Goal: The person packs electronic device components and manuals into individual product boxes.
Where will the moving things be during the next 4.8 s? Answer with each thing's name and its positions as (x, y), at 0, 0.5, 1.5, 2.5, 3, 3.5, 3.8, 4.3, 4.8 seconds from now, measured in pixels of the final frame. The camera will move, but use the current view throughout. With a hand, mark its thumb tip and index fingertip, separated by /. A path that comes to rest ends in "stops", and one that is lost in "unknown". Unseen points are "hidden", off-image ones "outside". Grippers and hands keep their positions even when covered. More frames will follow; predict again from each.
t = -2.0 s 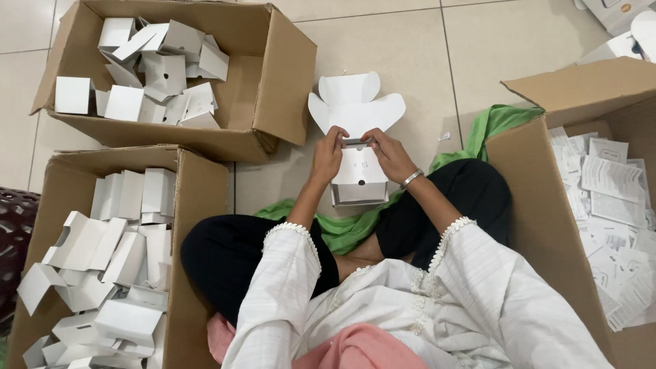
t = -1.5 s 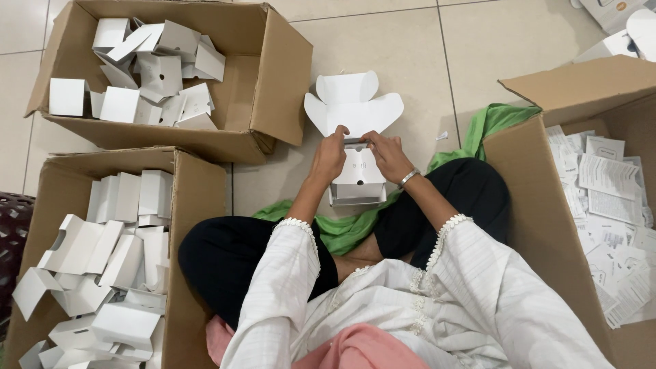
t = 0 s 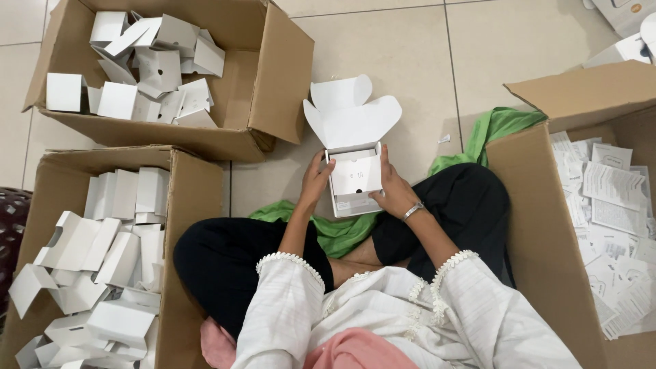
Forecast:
white product box with printed lid: (355, 174) (355, 180) (364, 178) (350, 180) (349, 178) (345, 177) (341, 182) (337, 179) (350, 182)
white cardboard insert with small holes: (356, 175) (355, 174) (362, 172) (353, 184) (348, 190) (345, 186) hidden hidden hidden
left hand: (333, 159)/(326, 150) (334, 167)/(328, 157) (349, 174)/(326, 135) (319, 186)/(315, 147) (327, 183)/(314, 150) (323, 178)/(314, 154) (318, 183)/(318, 162) (315, 182)/(316, 175) (323, 187)/(322, 160)
right hand: (372, 197)/(389, 144) (370, 194)/(386, 147) (372, 193)/(375, 161) (368, 183)/(383, 160) (390, 180)/(394, 163) (377, 185)/(385, 167) (374, 188)/(378, 170) (370, 190)/(376, 169) (375, 186)/(381, 168)

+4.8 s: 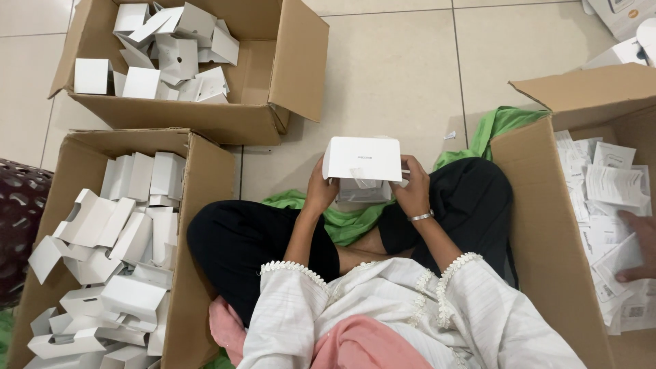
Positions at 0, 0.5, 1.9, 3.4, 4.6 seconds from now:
white product box with printed lid: (363, 172) (363, 172) (367, 175) (360, 165) (366, 153)
left hand: (335, 177)/(335, 150) (333, 180)/(326, 145) (346, 163)/(334, 156) (331, 152)/(335, 161) (347, 170)/(331, 161)
right hand: (388, 176)/(394, 158) (409, 158)/(405, 145) (394, 164)/(391, 143) (385, 181)/(391, 147) (391, 201)/(378, 152)

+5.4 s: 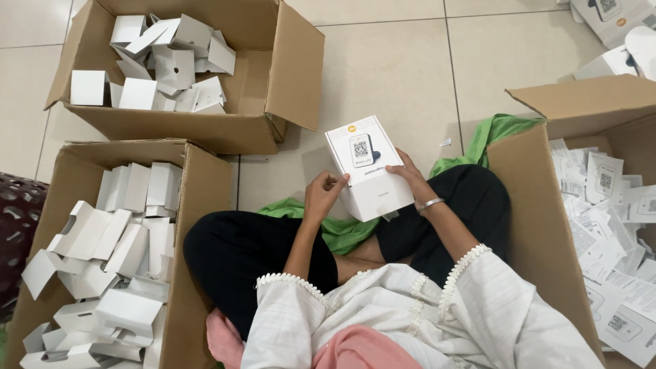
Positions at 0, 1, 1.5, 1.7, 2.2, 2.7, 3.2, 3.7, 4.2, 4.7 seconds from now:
white product box with open lid: hidden hidden hidden hidden hidden hidden outside outside outside (403, 85)
left hand: (348, 178)/(336, 184) (321, 163)/(316, 164) (325, 167)/(315, 159) (319, 170)/(310, 161) (280, 182)/(273, 175) (378, 155)/(373, 140) (430, 49)/(431, 31) outside outside (393, 133)/(379, 123)

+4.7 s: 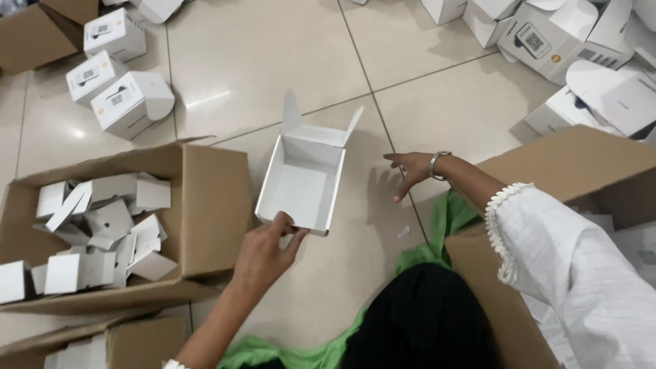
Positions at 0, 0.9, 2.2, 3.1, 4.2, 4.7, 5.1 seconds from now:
white product box with open lid: (304, 179) (312, 256) (305, 253) (302, 248) stops
installation instruction card: hidden hidden hidden hidden (520, 261) (512, 247) (479, 219)
QR code leaflet: hidden hidden hidden (506, 202) (556, 236) (575, 239) (536, 245)
left hand: (307, 231)/(289, 225) (308, 311)/(276, 264) (319, 287)/(274, 257) (506, 264)/(505, 226) (518, 228)/(521, 221) (525, 243)/(513, 223) (470, 214)/(468, 209)
right hand: (400, 201)/(386, 153) (330, 317)/(322, 254) (331, 293)/(339, 249) (489, 218)/(547, 197) (545, 284)/(538, 278) (590, 259)/(600, 252) (576, 275)/(572, 250)

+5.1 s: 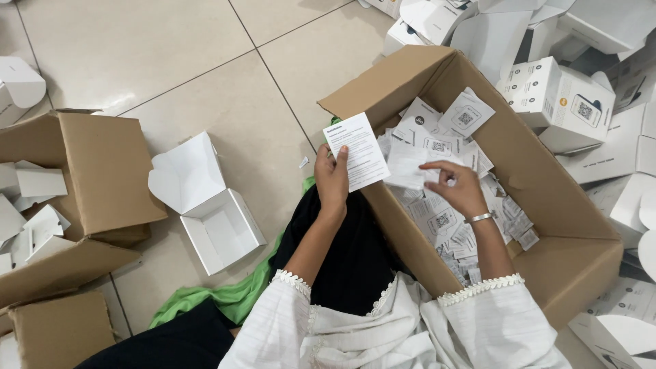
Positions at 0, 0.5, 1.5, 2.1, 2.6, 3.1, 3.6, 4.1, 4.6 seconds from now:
installation instruction card: (356, 152) (357, 159) (265, 229) (257, 271) (250, 270) (240, 267) (235, 263) hidden hidden
white booklet with round Jio logo: (419, 120) (415, 113) (280, 228) (220, 276) (221, 265) (222, 251) (224, 244) (235, 238) (233, 244)
left hand: (346, 148)/(347, 146) (342, 153)/(344, 151) (249, 229)/(253, 223) (225, 259)/(234, 249) (230, 257)/(233, 244) (222, 252)/(225, 242) (214, 264)/(197, 249) (223, 269)/(207, 253) (211, 279)/(197, 269)
right hand: (439, 180)/(431, 161) (417, 116)/(431, 94) (304, 178)/(298, 179) (225, 251)/(226, 243) (211, 255)/(207, 238) (231, 259)/(235, 226) (239, 248)/(239, 220) (241, 262)/(234, 249) (234, 277)/(230, 266)

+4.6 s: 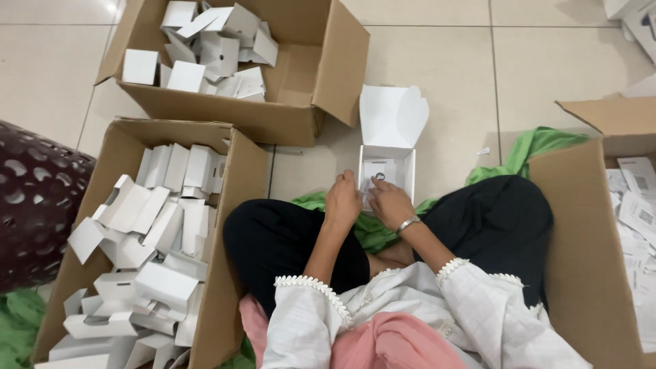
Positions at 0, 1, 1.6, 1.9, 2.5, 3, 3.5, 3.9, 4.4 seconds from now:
white booklet with round Jio logo: (380, 176) (368, 183) (368, 183) hidden hidden hidden hidden hidden hidden
white folded cardboard insert with notch: (122, 204) (120, 201) (366, 149) (368, 155) (381, 163) (382, 168) (383, 170) (393, 172) (384, 182)
white folded cardboard insert with flap: (88, 238) (82, 253) (324, 158) (322, 159) (328, 155) stops
left hand: (353, 193)/(348, 178) (145, 213)/(127, 211) (360, 175)/(362, 155) (364, 183)/(363, 164) (375, 189)/(376, 170) (377, 193)/(377, 174) (373, 194)/(376, 179) (395, 206)/(393, 187) (375, 175)/(372, 165)
right hand: (368, 203)/(366, 192) (199, 237)/(195, 225) (384, 182)/(412, 153) (381, 183)/(387, 165) (394, 186)/(399, 171) (396, 191)/(400, 175) (396, 195)/(402, 175) (401, 185)/(426, 162) (396, 175)/(395, 141)

